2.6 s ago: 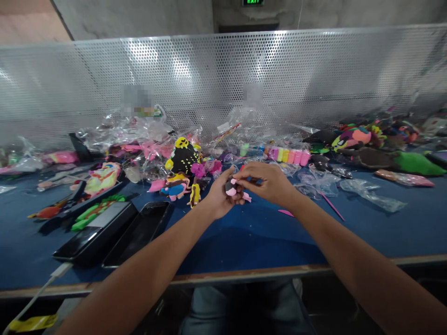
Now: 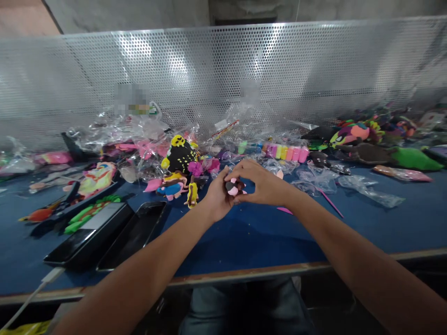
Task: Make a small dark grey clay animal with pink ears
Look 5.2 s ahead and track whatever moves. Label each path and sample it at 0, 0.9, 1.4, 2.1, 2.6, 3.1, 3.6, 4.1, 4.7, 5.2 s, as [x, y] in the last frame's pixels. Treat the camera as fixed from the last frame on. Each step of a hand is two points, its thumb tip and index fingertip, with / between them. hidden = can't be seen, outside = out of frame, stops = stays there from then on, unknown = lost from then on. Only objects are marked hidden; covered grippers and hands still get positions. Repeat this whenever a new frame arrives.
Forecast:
left hand: [230, 168]/[236, 181] [197, 187]/[191, 192] [197, 187]/[196, 195] [221, 158]/[221, 165] [240, 168]/[238, 184] [240, 170]/[239, 186] [243, 171]/[239, 187] [245, 170]/[239, 186] [247, 177]/[239, 189] [241, 168]/[240, 187]
right hand: [236, 199]/[227, 183] [231, 197]/[228, 188] [230, 199]/[228, 189] [230, 190]/[230, 182] [237, 186]/[235, 181] [236, 187]/[236, 186] [237, 188]/[238, 186] [237, 189]/[238, 184] [237, 191]/[239, 190] [241, 185]/[239, 181]

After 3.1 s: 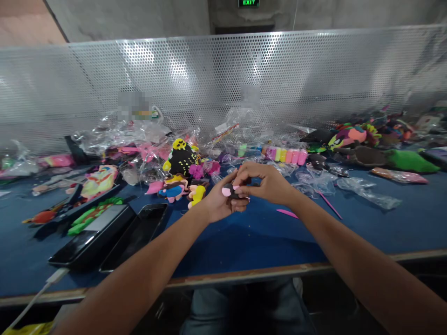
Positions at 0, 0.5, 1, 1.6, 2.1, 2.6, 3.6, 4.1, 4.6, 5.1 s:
dark grey clay animal with pink snout: [230, 191] [231, 191] [231, 190] [232, 193] [232, 192] [232, 191] [198, 165] [225, 184] [229, 187] [230, 188]
left hand: [240, 172]/[238, 188] [243, 173]/[239, 188] [244, 172]/[239, 188] [246, 179]/[239, 191] [241, 171]/[240, 189] [239, 171]/[241, 189] [199, 145]/[204, 160] [230, 161]/[234, 177] [235, 163]/[238, 181] [235, 164]/[237, 182]
right hand: [236, 189]/[236, 188] [237, 190]/[238, 188] [237, 191]/[238, 186] [237, 193]/[239, 192] [241, 187]/[239, 183] [244, 186]/[239, 184] [232, 183]/[231, 185] [235, 181]/[232, 179] [233, 181]/[237, 185] [235, 179]/[236, 185]

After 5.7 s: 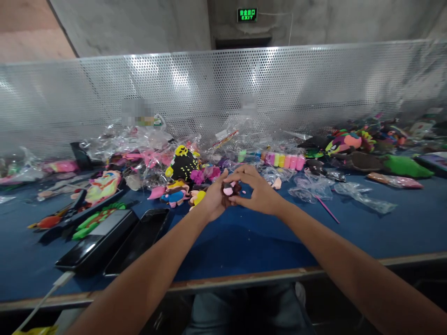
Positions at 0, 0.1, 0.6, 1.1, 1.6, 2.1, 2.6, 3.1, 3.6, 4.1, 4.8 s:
dark grey clay animal with pink snout: [230, 189] [232, 188] [239, 179] [225, 183] [230, 187] [234, 187] [231, 185] [232, 186] [236, 183] [238, 188] [236, 176]
left hand: [231, 168]/[237, 183] [231, 168]/[237, 183] [235, 169]/[241, 181] [226, 166]/[234, 178] [234, 171]/[237, 183] [237, 171]/[238, 184] [235, 170]/[238, 181] [236, 172]/[238, 184] [233, 169]/[239, 176] [239, 175]/[242, 176] [231, 169]/[233, 170]
right hand: [233, 194]/[226, 184] [232, 194]/[226, 185] [237, 183]/[236, 174] [241, 185]/[235, 173] [237, 181]/[239, 186] [240, 180]/[240, 185] [242, 176]/[239, 180] [237, 183]/[240, 187] [238, 187]/[232, 175] [240, 187]/[232, 177] [254, 185]/[244, 174]

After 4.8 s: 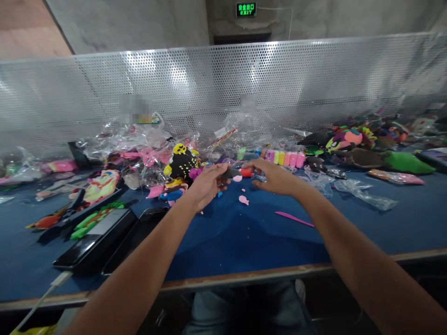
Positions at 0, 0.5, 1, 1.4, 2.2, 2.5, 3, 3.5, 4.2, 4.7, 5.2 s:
dark grey clay animal with pink snout: [233, 174] [237, 209] [237, 209] [237, 209] [237, 209] [237, 209] [237, 209] [237, 209] [237, 209] [241, 185] [225, 178]
light pink clay lump: [244, 200] [242, 192] [235, 180] [236, 178] [243, 173] [238, 180] [227, 187] stops
left hand: [229, 167]/[232, 168] [237, 207]/[238, 201] [239, 181]/[238, 176] [240, 178]/[239, 184] [237, 184]/[238, 174] [245, 185]/[240, 177] [231, 171]/[235, 166] [235, 176]/[234, 174] [239, 179]/[239, 178] [237, 190]/[242, 183] [227, 166]/[231, 173]
right hand: [252, 183]/[242, 172] [246, 195]/[248, 195] [236, 183]/[235, 183] [238, 180]/[236, 182] [240, 174]/[242, 169] [236, 179]/[240, 182] [237, 174]/[237, 181] [241, 175]/[238, 174] [239, 176]/[239, 178] [245, 174]/[243, 173] [235, 208]/[236, 209]

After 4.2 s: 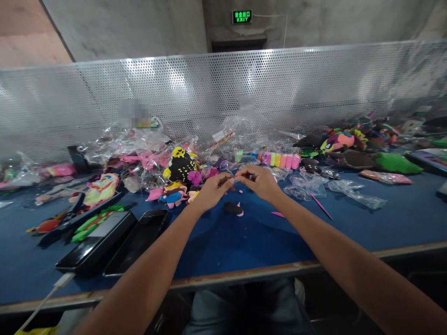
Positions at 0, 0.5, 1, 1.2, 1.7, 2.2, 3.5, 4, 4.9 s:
dark grey clay animal with pink snout: [234, 209] [238, 186] [223, 180] [218, 182] [223, 185] [230, 192] [226, 188] [225, 187] [237, 176]
tiny pink clay ear: [234, 177] hidden hidden hidden [237, 173] [227, 183] [221, 183] [219, 183] [231, 173]
left hand: [236, 181]/[237, 180] [235, 192]/[239, 184] [225, 169]/[229, 175] [221, 170]/[226, 176] [223, 168]/[229, 180] [231, 178]/[233, 189] [226, 171]/[231, 179] [224, 166]/[234, 176] [229, 176]/[234, 171]
right hand: [236, 178]/[237, 180] [243, 176]/[241, 175] [233, 209]/[234, 209] [233, 200]/[231, 202] [238, 173]/[236, 176] [230, 182]/[226, 184] [242, 181]/[229, 173] [229, 187]/[224, 179] [237, 180]/[236, 170]

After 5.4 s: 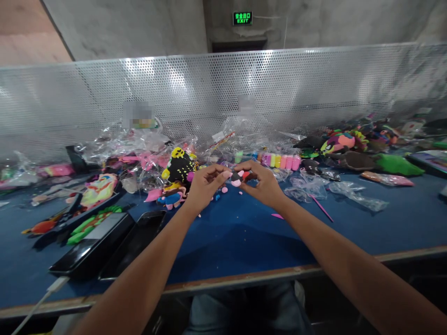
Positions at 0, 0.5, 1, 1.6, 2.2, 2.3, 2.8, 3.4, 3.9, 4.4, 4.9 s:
dark grey clay animal with pink snout: [236, 179] [234, 181] [234, 181] [234, 179] [237, 180] [236, 180] [235, 181] [236, 181] [235, 181] [234, 183] [230, 189]
tiny pink clay ear: [229, 174] [228, 176] [227, 175] [228, 175] [231, 175] [230, 175] [229, 176] [229, 178] [229, 177] [227, 179] [224, 188]
left hand: [230, 172]/[232, 174] [230, 170]/[229, 176] [228, 167]/[228, 176] [227, 167]/[226, 177] [233, 174]/[230, 178] [231, 173]/[230, 174] [229, 174]/[231, 176] [227, 175]/[230, 172] [229, 174]/[227, 180] [227, 172]/[226, 178] [233, 178]/[229, 184]
right hand: [237, 182]/[235, 173] [237, 184]/[232, 174] [237, 184]/[232, 175] [237, 183]/[233, 174] [236, 183]/[233, 174] [236, 183]/[232, 174] [236, 185]/[232, 175] [237, 187]/[231, 177] [236, 186]/[231, 173] [237, 187]/[230, 176] [233, 194]/[227, 172]

